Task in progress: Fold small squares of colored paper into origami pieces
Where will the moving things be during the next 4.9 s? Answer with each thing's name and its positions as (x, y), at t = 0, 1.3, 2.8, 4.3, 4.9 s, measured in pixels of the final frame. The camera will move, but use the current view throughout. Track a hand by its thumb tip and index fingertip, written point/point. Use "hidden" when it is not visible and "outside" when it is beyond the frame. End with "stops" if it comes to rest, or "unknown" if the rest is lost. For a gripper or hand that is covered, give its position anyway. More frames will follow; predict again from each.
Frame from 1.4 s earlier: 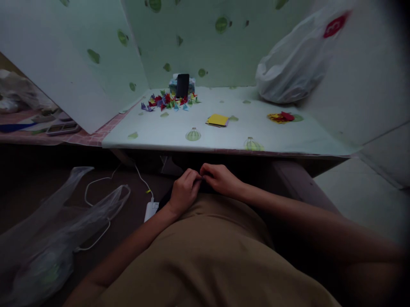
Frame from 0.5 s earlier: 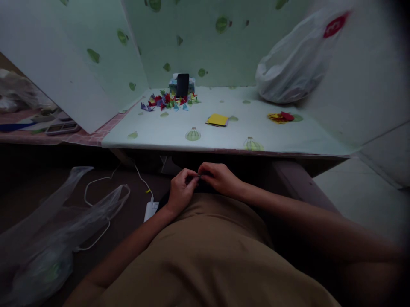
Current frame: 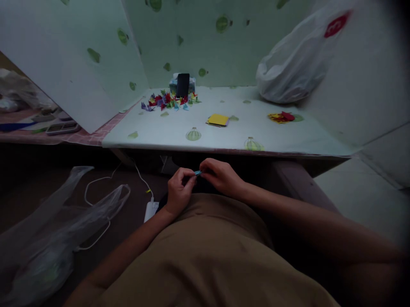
small light blue origami paper: (198, 173) (199, 179) (200, 181) stops
right hand: (203, 174)/(202, 174) (202, 176)/(201, 177) (200, 178)/(202, 182) stops

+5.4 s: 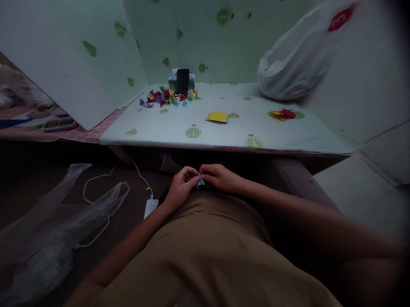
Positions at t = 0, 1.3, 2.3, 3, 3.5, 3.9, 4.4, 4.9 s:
small light blue origami paper: (201, 182) (202, 183) (201, 185) (199, 187) (196, 186) stops
left hand: (202, 177)/(197, 176) (202, 179)/(198, 178) (202, 180)/(198, 180) (201, 180)/(197, 180) (198, 177)/(197, 176) (198, 175)/(199, 175) (197, 172)/(198, 174) (195, 171)/(196, 173)
right hand: (201, 178)/(202, 181) (202, 178)/(205, 183) (202, 180)/(205, 184) (200, 183)/(202, 187) (200, 186)/(200, 190) (199, 189)/(199, 192) (199, 189)/(198, 191) (199, 185)/(198, 189)

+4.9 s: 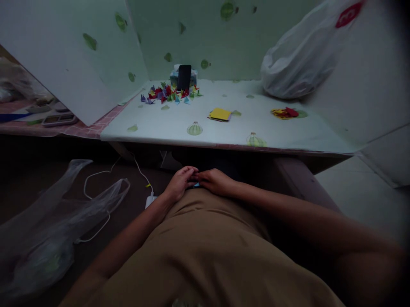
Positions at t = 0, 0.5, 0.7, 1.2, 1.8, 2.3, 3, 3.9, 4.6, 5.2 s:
small light blue origami paper: (196, 184) (196, 183) (197, 172) (197, 170) (198, 174) (198, 175) (200, 172) (203, 165) stops
left hand: (197, 169)/(197, 171) (195, 167)/(195, 170) (191, 166)/(191, 166) (196, 172)/(195, 172) (197, 174)/(195, 173) (198, 177)/(196, 175) (199, 172)/(199, 174) (204, 167)/(202, 167) (204, 169)/(200, 167) (203, 170)/(198, 166)
right hand: (200, 183)/(198, 187) (201, 181)/(197, 184) (201, 173)/(201, 175) (198, 172)/(200, 174) (200, 173)/(200, 172) (200, 173)/(203, 178) (203, 169)/(205, 174) (206, 165)/(208, 169) (206, 167)/(205, 166) (206, 168)/(203, 166)

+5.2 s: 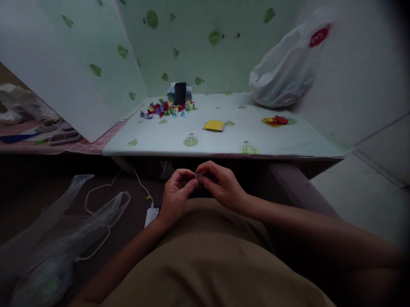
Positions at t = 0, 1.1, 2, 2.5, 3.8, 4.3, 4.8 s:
small light blue origami paper: (197, 177) (196, 185) (197, 184) (194, 181) (194, 177) (197, 178) (197, 176)
right hand: (201, 178)/(198, 177) (201, 183)/(200, 184) (199, 181)/(201, 181) (194, 183)/(197, 184) (197, 178)/(200, 182) (200, 179)/(202, 181) (200, 179)/(202, 182)

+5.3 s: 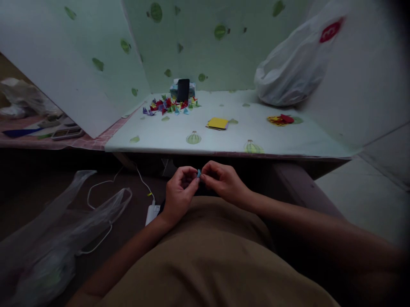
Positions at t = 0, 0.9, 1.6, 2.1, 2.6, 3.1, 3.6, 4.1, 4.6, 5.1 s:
small light blue origami paper: (199, 174) (199, 178) (199, 178) (199, 176) (200, 175) (198, 177) (198, 177) (203, 166) (207, 160) (209, 157)
left hand: (200, 178)/(197, 173) (199, 179)/(197, 177) (199, 179)/(197, 178) (197, 179)/(196, 182) (198, 179)/(198, 180) (197, 176)/(197, 178) (197, 178)/(197, 181) (199, 173)/(196, 169) (202, 161)/(203, 163) (208, 156)/(209, 158)
right hand: (201, 177)/(204, 179) (200, 180)/(203, 181) (200, 180)/(203, 182) (201, 179)/(202, 182) (203, 178)/(204, 183) (198, 178)/(202, 181) (199, 179)/(201, 183) (203, 170)/(205, 169) (210, 164)/(209, 163) (216, 157)/(209, 160)

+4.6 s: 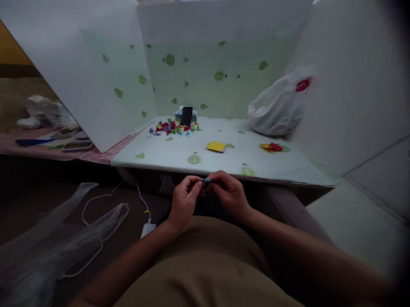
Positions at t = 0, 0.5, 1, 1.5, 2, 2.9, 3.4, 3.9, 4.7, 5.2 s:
small light blue origami paper: (207, 181) (209, 178) (212, 158) (204, 144) (205, 136) (216, 131) (213, 134) stops
left hand: (203, 182)/(204, 183) (208, 178)/(209, 179) (209, 155)/(210, 158) (204, 142)/(203, 146) (204, 132)/(203, 136) (214, 127)/(213, 128) (213, 129)/(212, 131) (213, 134)/(212, 132) (214, 137)/(212, 135) (214, 135)/(212, 136)
right hand: (210, 184)/(209, 184) (215, 178)/(209, 180) (214, 159)/(213, 161) (206, 147)/(205, 149) (207, 135)/(207, 139) (217, 133)/(216, 134) (215, 136)/(214, 136) stops

